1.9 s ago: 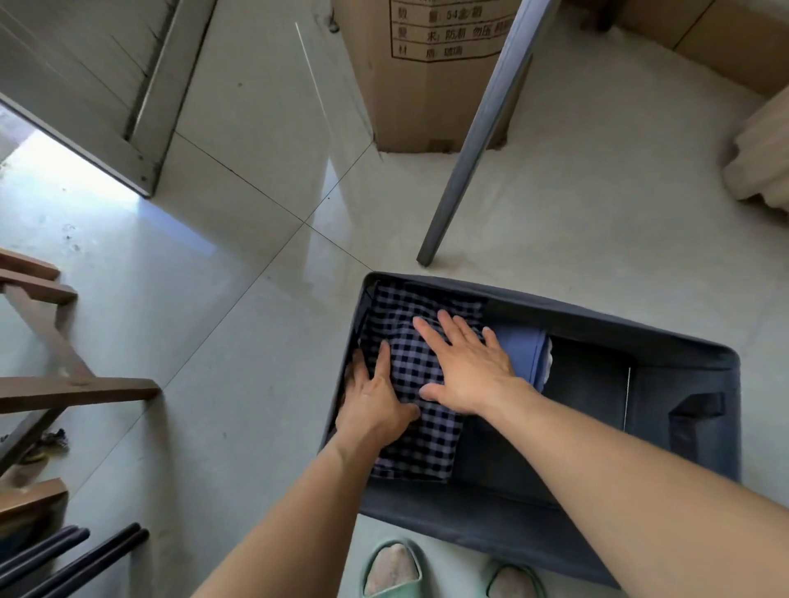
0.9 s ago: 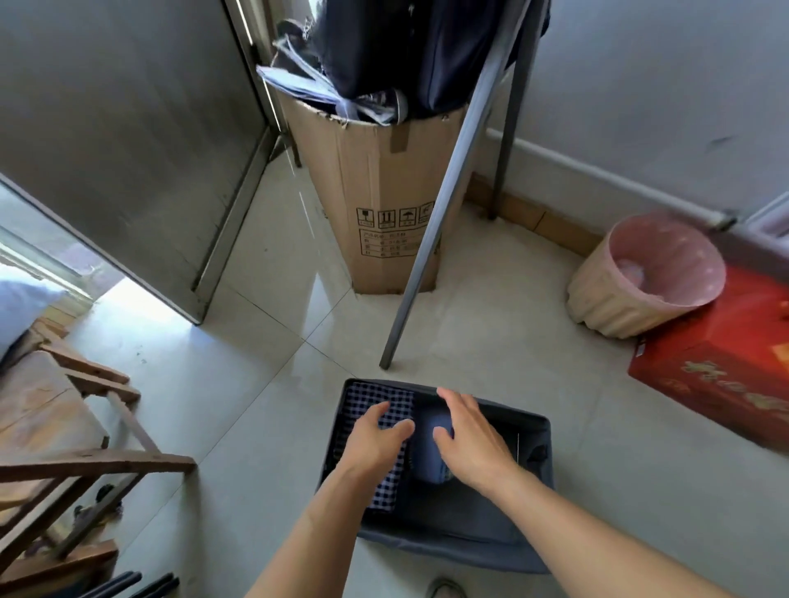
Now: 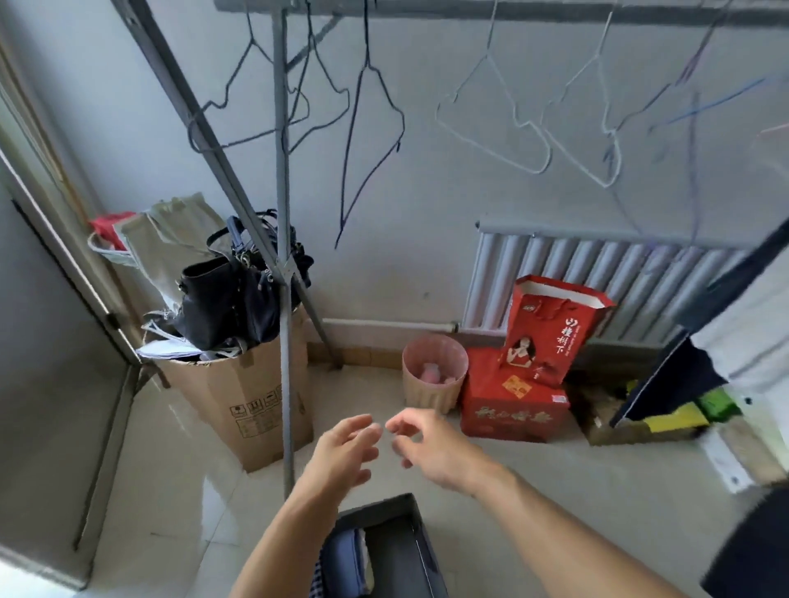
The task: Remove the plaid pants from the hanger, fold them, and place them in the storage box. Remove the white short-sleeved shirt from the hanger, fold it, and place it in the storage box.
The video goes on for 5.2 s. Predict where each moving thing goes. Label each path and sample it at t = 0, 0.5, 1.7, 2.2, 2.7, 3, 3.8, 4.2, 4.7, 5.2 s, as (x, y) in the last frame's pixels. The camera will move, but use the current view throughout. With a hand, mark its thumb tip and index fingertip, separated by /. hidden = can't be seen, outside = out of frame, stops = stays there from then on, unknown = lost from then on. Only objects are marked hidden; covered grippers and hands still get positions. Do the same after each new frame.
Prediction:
white printed shirt with navy sleeves: (746, 339) (746, 339) outside outside outside outside outside outside outside outside
left hand: (379, 425)/(375, 415) (602, 399)/(602, 391) outside outside outside outside outside outside outside outside
right hand: (390, 435)/(381, 422) (620, 412)/(601, 400) outside outside outside outside outside outside outside outside

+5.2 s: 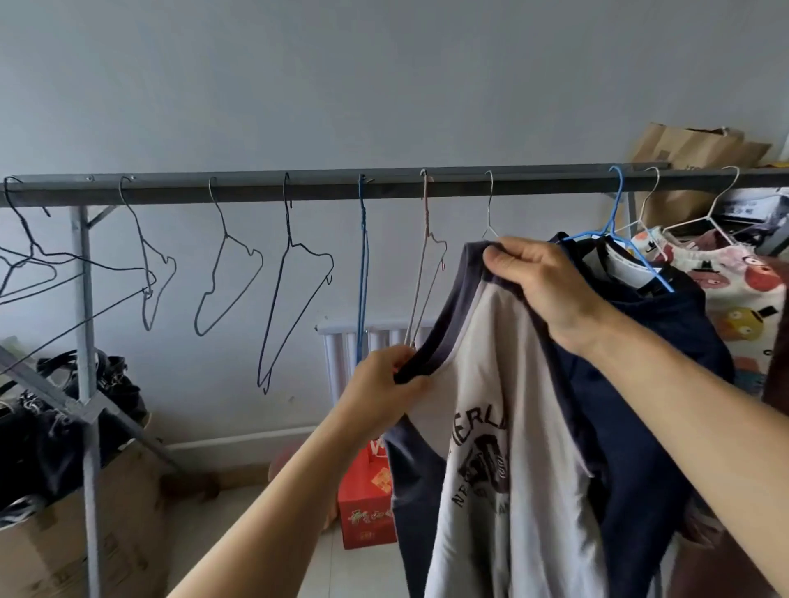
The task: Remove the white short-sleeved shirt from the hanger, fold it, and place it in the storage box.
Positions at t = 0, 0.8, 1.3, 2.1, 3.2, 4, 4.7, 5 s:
white printed shirt with navy sleeves: (493, 438) (456, 424) (446, 441) (435, 437) (437, 486) (448, 456) (408, 436) (421, 428)
left hand: (427, 378)/(428, 374) (354, 278)/(372, 295) (328, 265)/(362, 306) (342, 290)/(352, 314) (417, 350)/(428, 358) (468, 352)/(444, 328) (464, 275)/(446, 279) (459, 276)/(446, 276)
right hand: (479, 257)/(471, 271) (569, 267)/(562, 268) (558, 264)/(544, 270) (543, 278)/(535, 297) (433, 339)/(430, 349) (453, 328)/(444, 322) (481, 363)/(497, 349) (457, 361)/(459, 339)

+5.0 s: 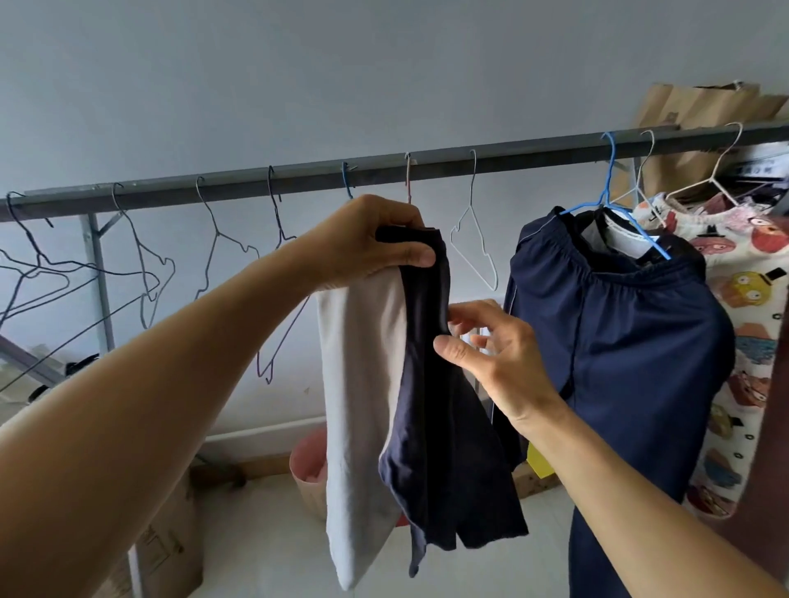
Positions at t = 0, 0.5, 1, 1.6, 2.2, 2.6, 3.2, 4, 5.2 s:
white printed shirt with navy sleeves: (401, 407) (396, 404) (400, 402) (391, 396) (404, 391) (406, 382) (384, 404) (440, 436) (436, 438)
left hand: (433, 256)/(418, 257) (440, 250)/(426, 247) (421, 250)/(408, 249) (386, 233)/(373, 234) (410, 230)/(397, 234) (417, 197)/(411, 227) (417, 210)/(404, 227) (403, 315)/(422, 333) (384, 347)/(383, 346)
right hand: (434, 340)/(435, 318) (436, 351)/(423, 351) (425, 410)/(422, 405) (476, 400)/(480, 417) (457, 327)/(441, 334) (455, 280)/(453, 302) (410, 325)/(396, 327) (462, 370)/(454, 360) (471, 353)/(483, 338)

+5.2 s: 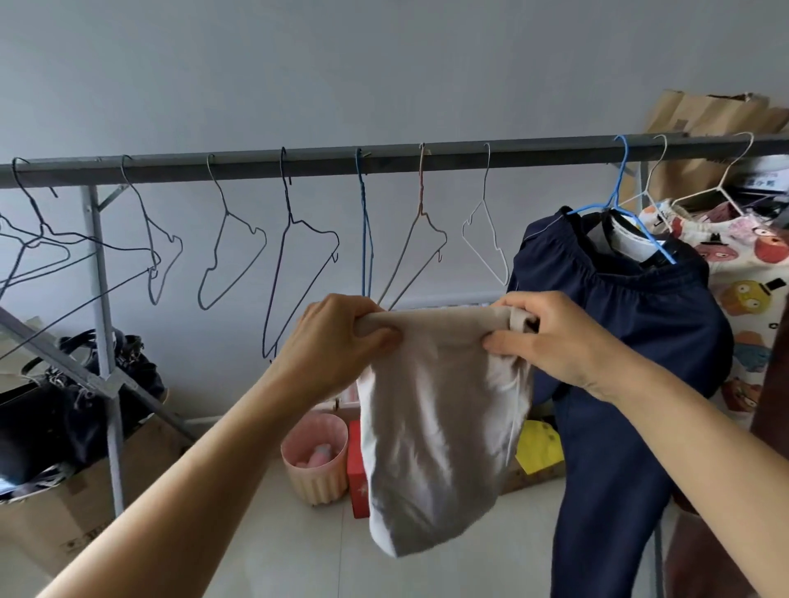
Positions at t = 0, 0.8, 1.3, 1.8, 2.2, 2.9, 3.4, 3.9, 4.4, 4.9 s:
white printed shirt with navy sleeves: (441, 425) (446, 395) (457, 405) (458, 403) (502, 303) (452, 401) (465, 414) (510, 326) (478, 375) (461, 419)
left hand: (394, 334)/(393, 333) (393, 329)/(413, 355) (394, 311)/(418, 335) (396, 315)/(401, 324) (436, 320)/(468, 375) (420, 320)/(425, 342) (433, 324)/(448, 342) (438, 356)/(450, 388) (458, 363)/(456, 368) (481, 381)/(466, 358)
right hand: (479, 344)/(491, 331) (529, 251)/(500, 278) (478, 347)/(472, 338) (485, 326)/(479, 325) (487, 321)/(489, 319) (486, 329)/(470, 349) (539, 317)/(469, 347) (502, 339)/(496, 339) (518, 365)/(478, 364) (459, 350)/(487, 348)

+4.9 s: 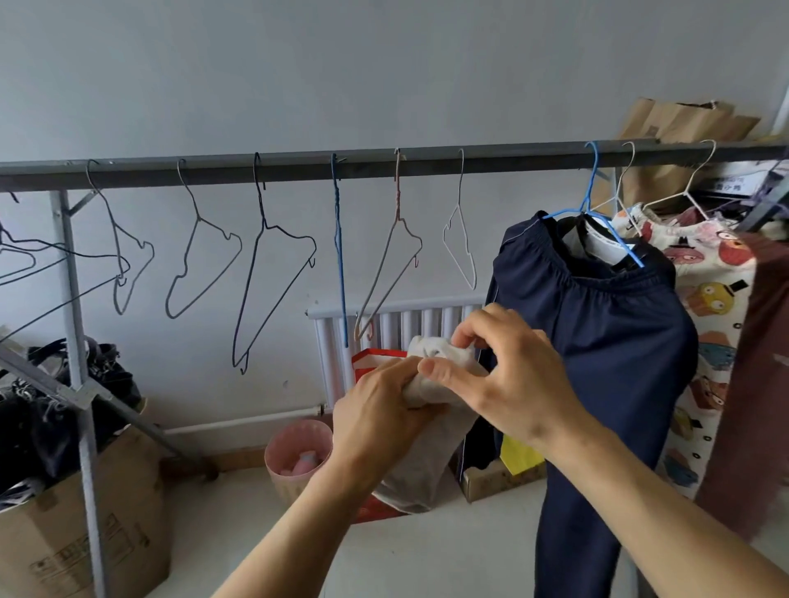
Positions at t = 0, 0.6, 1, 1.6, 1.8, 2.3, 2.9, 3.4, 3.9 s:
white printed shirt with navy sleeves: (432, 425) (448, 443) (450, 453) (186, 489) outside outside outside outside outside
left hand: (453, 386)/(439, 363) (471, 398)/(456, 362) (463, 432)/(453, 410) (91, 468)/(97, 456) outside outside outside outside outside
right hand: (427, 356)/(457, 353) (457, 380)/(465, 372) (468, 357)/(476, 345) (205, 428)/(213, 406) (41, 455)/(62, 441) outside outside (32, 586)/outside outside

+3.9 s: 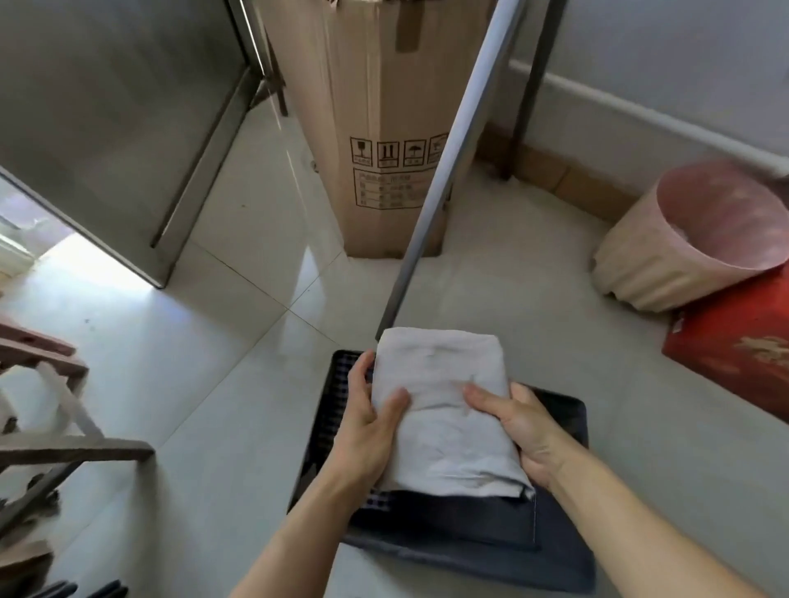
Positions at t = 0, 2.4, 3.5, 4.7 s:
white printed shirt with navy sleeves: (446, 413) (467, 434) (462, 441) (462, 441)
left hand: (408, 387)/(388, 352) (470, 439)/(454, 403) (413, 410)/(405, 375) (551, 417)/(535, 399)
right hand: (462, 389)/(456, 380) (518, 410)/(488, 394) (424, 437)/(429, 411) (601, 408)/(600, 451)

